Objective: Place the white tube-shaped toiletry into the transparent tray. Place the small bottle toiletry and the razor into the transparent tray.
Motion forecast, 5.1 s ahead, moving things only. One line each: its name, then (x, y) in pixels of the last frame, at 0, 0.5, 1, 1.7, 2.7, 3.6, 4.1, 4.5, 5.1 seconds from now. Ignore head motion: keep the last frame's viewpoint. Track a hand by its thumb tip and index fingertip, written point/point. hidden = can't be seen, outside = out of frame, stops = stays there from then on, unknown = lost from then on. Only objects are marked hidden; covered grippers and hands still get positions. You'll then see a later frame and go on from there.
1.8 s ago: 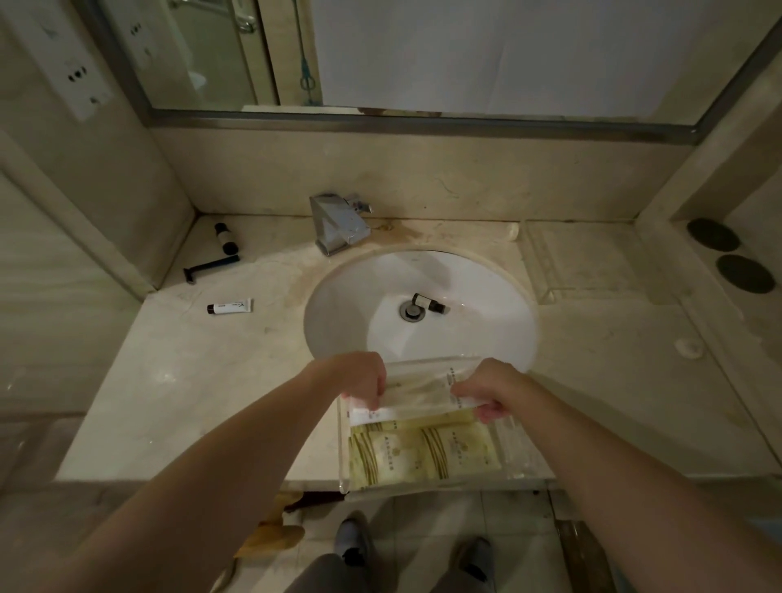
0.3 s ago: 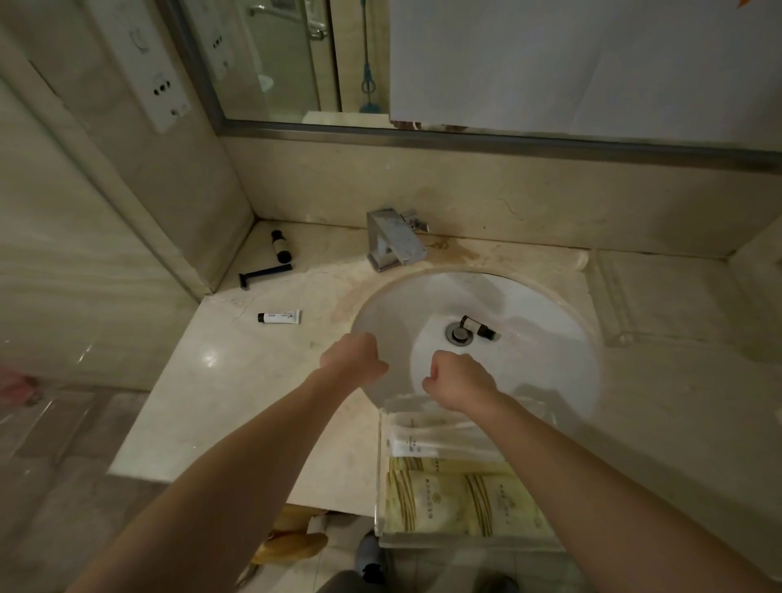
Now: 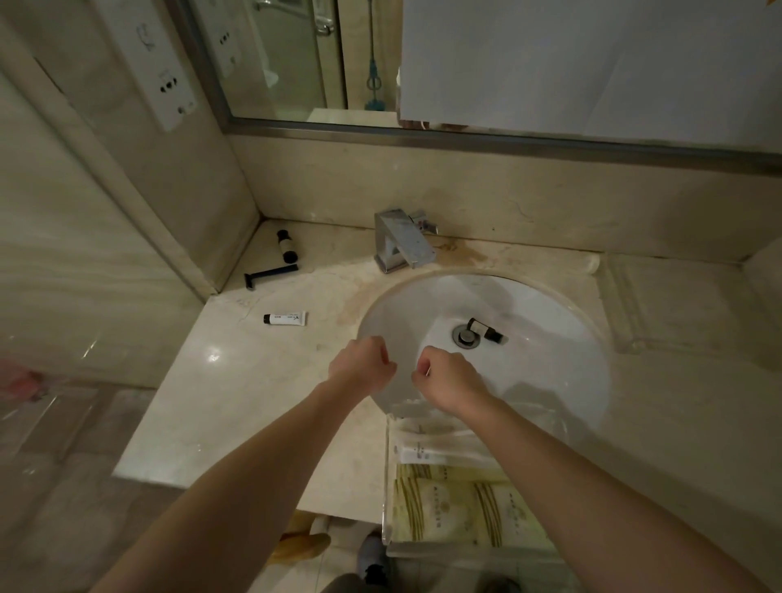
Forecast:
small dark bottle with pale label: (287, 246) (287, 246) (287, 246) (290, 240) (358, 270) (409, 331) (433, 401) (431, 457) (428, 472)
small dark bottle with white label: (485, 331) (485, 331) (485, 331) (485, 326) (440, 324) (462, 347) (490, 401) (487, 452) (481, 470)
left hand: (389, 362)/(384, 363) (366, 347)/(368, 346) (370, 304)/(360, 288) (321, 264)/(311, 250) (357, 277)/(353, 265) (403, 346)/(408, 322) (427, 419)/(428, 395) (422, 470)/(421, 447) (425, 478)/(427, 459)
right hand: (418, 372)/(419, 375) (421, 360)/(420, 367) (436, 349)/(439, 341) (455, 340)/(461, 328) (435, 329)/(444, 325) (465, 361)/(461, 340) (492, 414)/(492, 394) (494, 467)/(499, 453) (486, 473)/(487, 467)

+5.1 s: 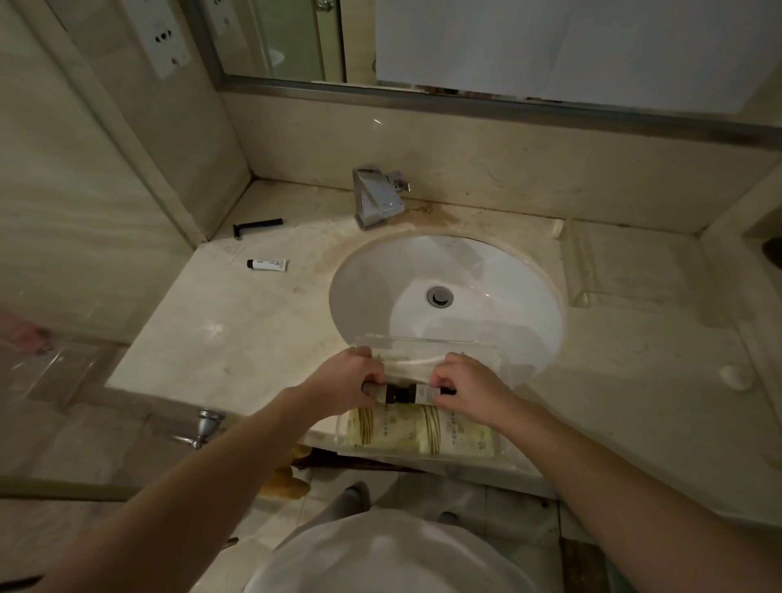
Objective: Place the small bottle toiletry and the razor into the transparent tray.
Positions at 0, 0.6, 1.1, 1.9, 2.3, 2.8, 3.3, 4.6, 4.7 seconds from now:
small white tube with black cap: (268, 264) (268, 264) (268, 264) (268, 264) (267, 262) (265, 265) (279, 253) (407, 364) (406, 372)
dark disposable razor: (258, 225) (258, 225) (258, 225) (258, 225) (258, 225) (258, 227) (298, 227) (461, 321) (464, 332)
left hand: (376, 396)/(381, 382) (377, 395)/(378, 375) (391, 377)/(385, 353) (269, 270)/(264, 260) (252, 258)/(256, 240) (250, 267)/(252, 259) (267, 247)/(263, 240) (407, 372)/(412, 355) (407, 378)/(411, 365)
right hand: (431, 395)/(433, 390) (431, 396)/(433, 387) (411, 373)/(418, 370) (300, 266)/(305, 271) (270, 245)/(271, 240) (281, 240)/(275, 240) (306, 244)/(306, 224) (454, 329)/(457, 331) (457, 341)/(461, 343)

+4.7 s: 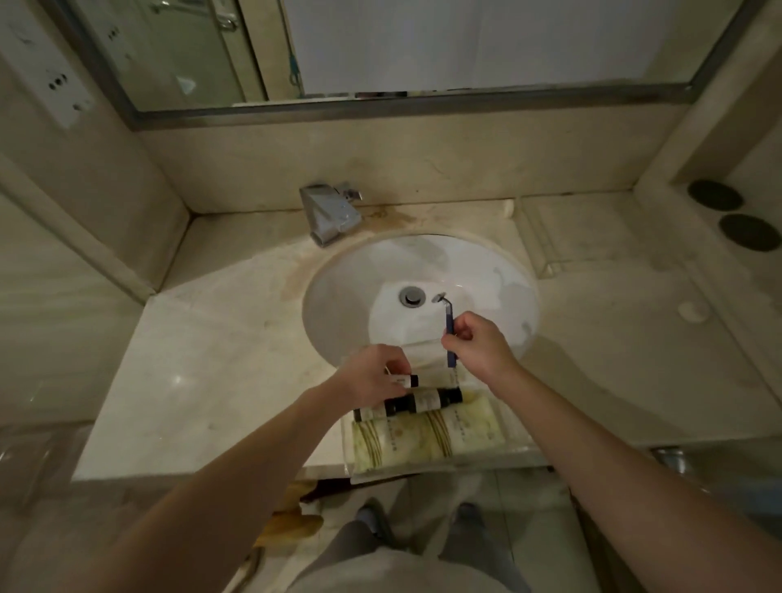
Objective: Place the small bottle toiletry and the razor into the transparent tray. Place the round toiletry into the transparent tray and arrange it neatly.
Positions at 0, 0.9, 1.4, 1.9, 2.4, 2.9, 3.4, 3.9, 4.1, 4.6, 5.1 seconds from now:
small white tube with black cap: (401, 381) (394, 375) (411, 423) (397, 424) stops
dark disposable razor: (450, 329) (454, 356) (439, 369) (432, 421) (415, 416) (417, 414) (430, 412) stops
left hand: (404, 387)/(405, 373) (398, 382)/(397, 365) (416, 429)/(413, 414) (410, 443)/(399, 404) (395, 427)/(383, 414) (389, 412)/(381, 409) (410, 369)/(404, 362) (442, 330)/(447, 325) (463, 316)/(467, 304) (536, 262)/(534, 241) (548, 219)/(529, 202)
right hand: (445, 339)/(449, 340) (451, 358)/(450, 335) (451, 372)/(436, 366) (441, 423)/(445, 421) (426, 417)/(425, 407) (425, 416)/(423, 402) (437, 373)/(441, 377) (451, 351)/(448, 343) (467, 339)/(467, 327) (573, 308)/(585, 290) (626, 302)/(654, 287)

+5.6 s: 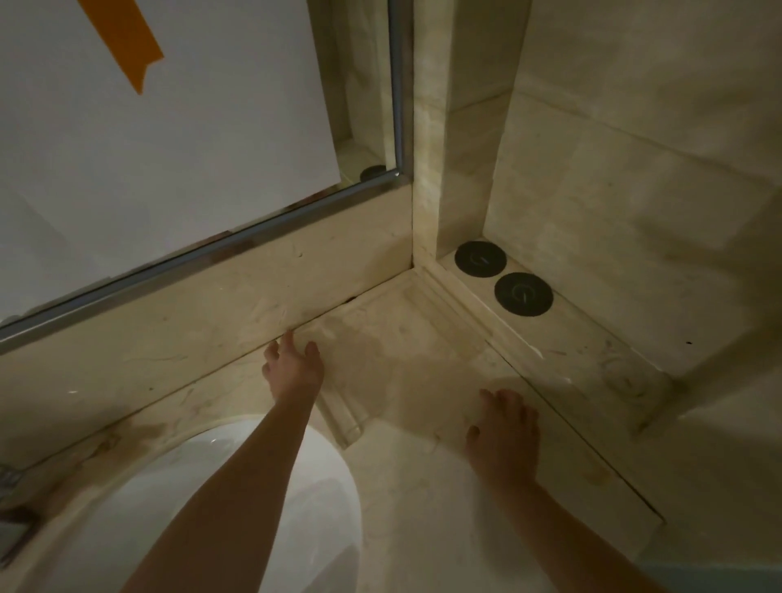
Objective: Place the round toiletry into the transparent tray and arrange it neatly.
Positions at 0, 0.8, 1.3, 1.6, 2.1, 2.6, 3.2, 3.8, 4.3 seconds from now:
round white wrapped soap: (297, 340) (273, 409) (250, 477) outside outside outside outside outside outside
round white wrapped soap: (485, 422) (419, 451) (301, 513) outside outside outside outside stops
left hand: (309, 344)/(288, 332) (279, 390)/(269, 391) (249, 509)/(250, 456) outside/(189, 592) outside outside outside outside outside
right hand: (475, 435)/(483, 401) (383, 452)/(401, 419) (317, 481)/(302, 466) (270, 565)/(225, 576) outside outside outside outside outside

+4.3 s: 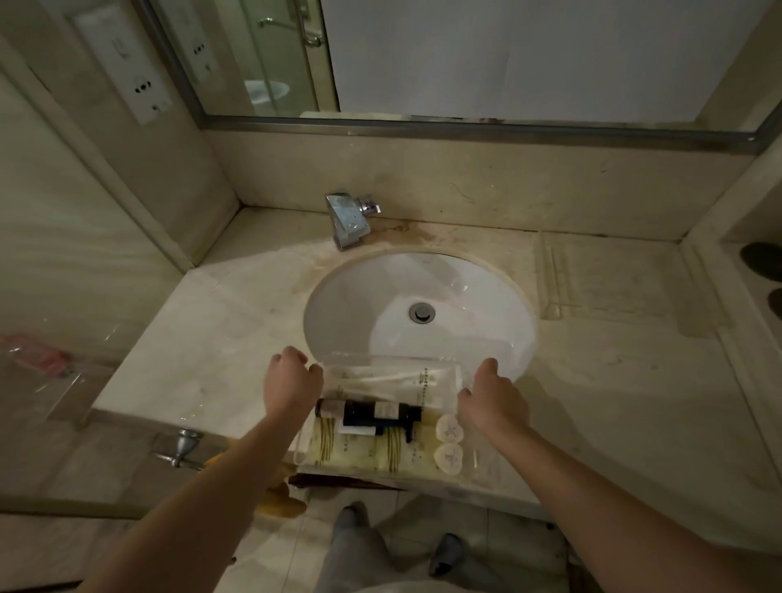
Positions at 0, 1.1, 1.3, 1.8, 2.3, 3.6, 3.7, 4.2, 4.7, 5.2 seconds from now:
transparent tray with toiletry packets: (391, 421) (472, 414) (496, 417) (547, 419) (575, 415) (545, 369) (549, 368) (550, 355) (550, 350) (554, 341)
white toothbrush packet: (389, 383) (497, 377) (527, 381) (594, 379) (631, 370) (589, 315) (591, 314) (596, 300) (596, 296) (598, 286)
small dark bottle with pale label: (336, 408) (442, 391) (471, 389) (537, 380) (572, 367) (537, 322) (540, 319) (543, 305) (548, 299) (548, 290)
small dark bottle with white label: (391, 411) (499, 406) (528, 409) (593, 407) (630, 397) (588, 338) (592, 335) (592, 324) (594, 316) (596, 307)
small white tube with black cap: (357, 429) (462, 416) (490, 416) (553, 409) (587, 395) (555, 345) (558, 342) (558, 327) (561, 321) (563, 311)
dark disposable razor: (385, 423) (494, 416) (523, 418) (588, 415) (624, 404) (585, 345) (589, 342) (588, 329) (591, 322) (594, 312)
round white wrapped soap: (450, 429) (557, 438) (589, 445) (654, 450) (689, 443) (643, 368) (647, 366) (642, 355) hidden hidden
round white wrapped soap: (448, 459) (568, 467) (602, 473) (673, 476) (710, 463) (667, 378) (670, 375) (663, 362) hidden hidden
clear acrylic tray case: (623, 281) (623, 281) (623, 281) (623, 281) (623, 281) (610, 271) stops
left hand: (310, 366)/(305, 364) (414, 369)/(419, 379) (443, 362)/(447, 373) (506, 354)/(512, 360) (545, 341)/(544, 356) (511, 306)/(514, 320) (514, 303)/(517, 318) (528, 280)/(513, 309) (547, 298)/(515, 317) (552, 294)/(521, 312)
right hand: (469, 385)/(483, 375) (585, 406)/(583, 407) (615, 416)/(616, 417) (686, 427)/(677, 436) (718, 422)/(699, 438) (667, 350)/(656, 364) (671, 346)/(660, 363) (662, 339)/(655, 361) (630, 324)/(670, 362) (622, 313)/(670, 348)

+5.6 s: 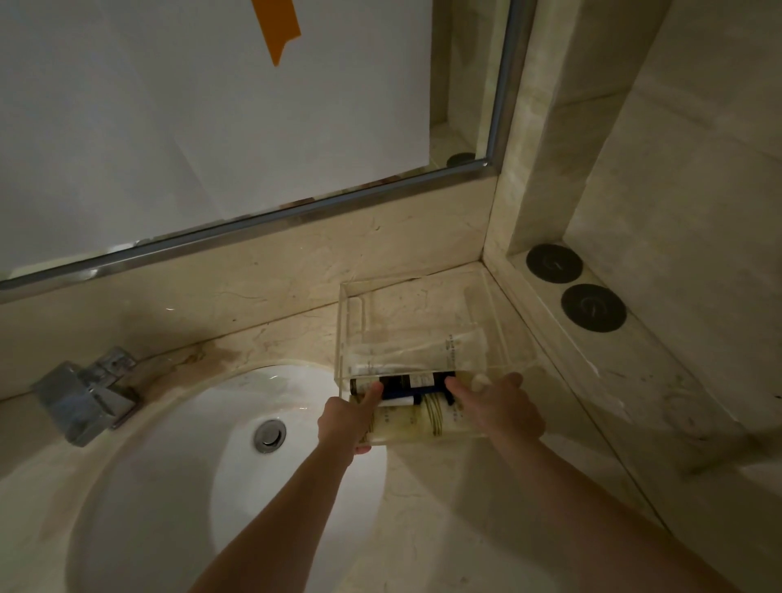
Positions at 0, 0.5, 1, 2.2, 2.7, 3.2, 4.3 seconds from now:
transparent tray with toiletry packets: (422, 389) (420, 385) (421, 378) (423, 375) (423, 375) (426, 367) (425, 344)
white toothbrush packet: (418, 355) (417, 352) (418, 345) (419, 344) (419, 342) (421, 336) (418, 317)
small dark bottle with pale label: (370, 384) (369, 380) (371, 368) (370, 367) (370, 367) (373, 365) (375, 351)
small dark bottle with white label: (425, 380) (424, 376) (424, 368) (424, 365) (423, 365) (426, 360) (426, 343)
small white tube with black cap: (396, 401) (395, 397) (396, 392) (397, 392) (395, 391) (402, 379) (403, 364)
dark disposable razor: (422, 391) (420, 387) (420, 381) (411, 383) (412, 383) (416, 380) (414, 355)
left hand: (382, 383)/(360, 410) (382, 377)/(360, 402) (380, 378)/(354, 395) (391, 384)/(359, 393) (388, 395)/(368, 405) (381, 374)/(371, 400) (382, 370)/(352, 378)
right hand: (448, 378)/(508, 386) (447, 374)/(506, 384) (445, 370)/(506, 379) (419, 414)/(415, 379) (421, 414)/(431, 382) (427, 425)/(437, 375) (432, 403)/(429, 355)

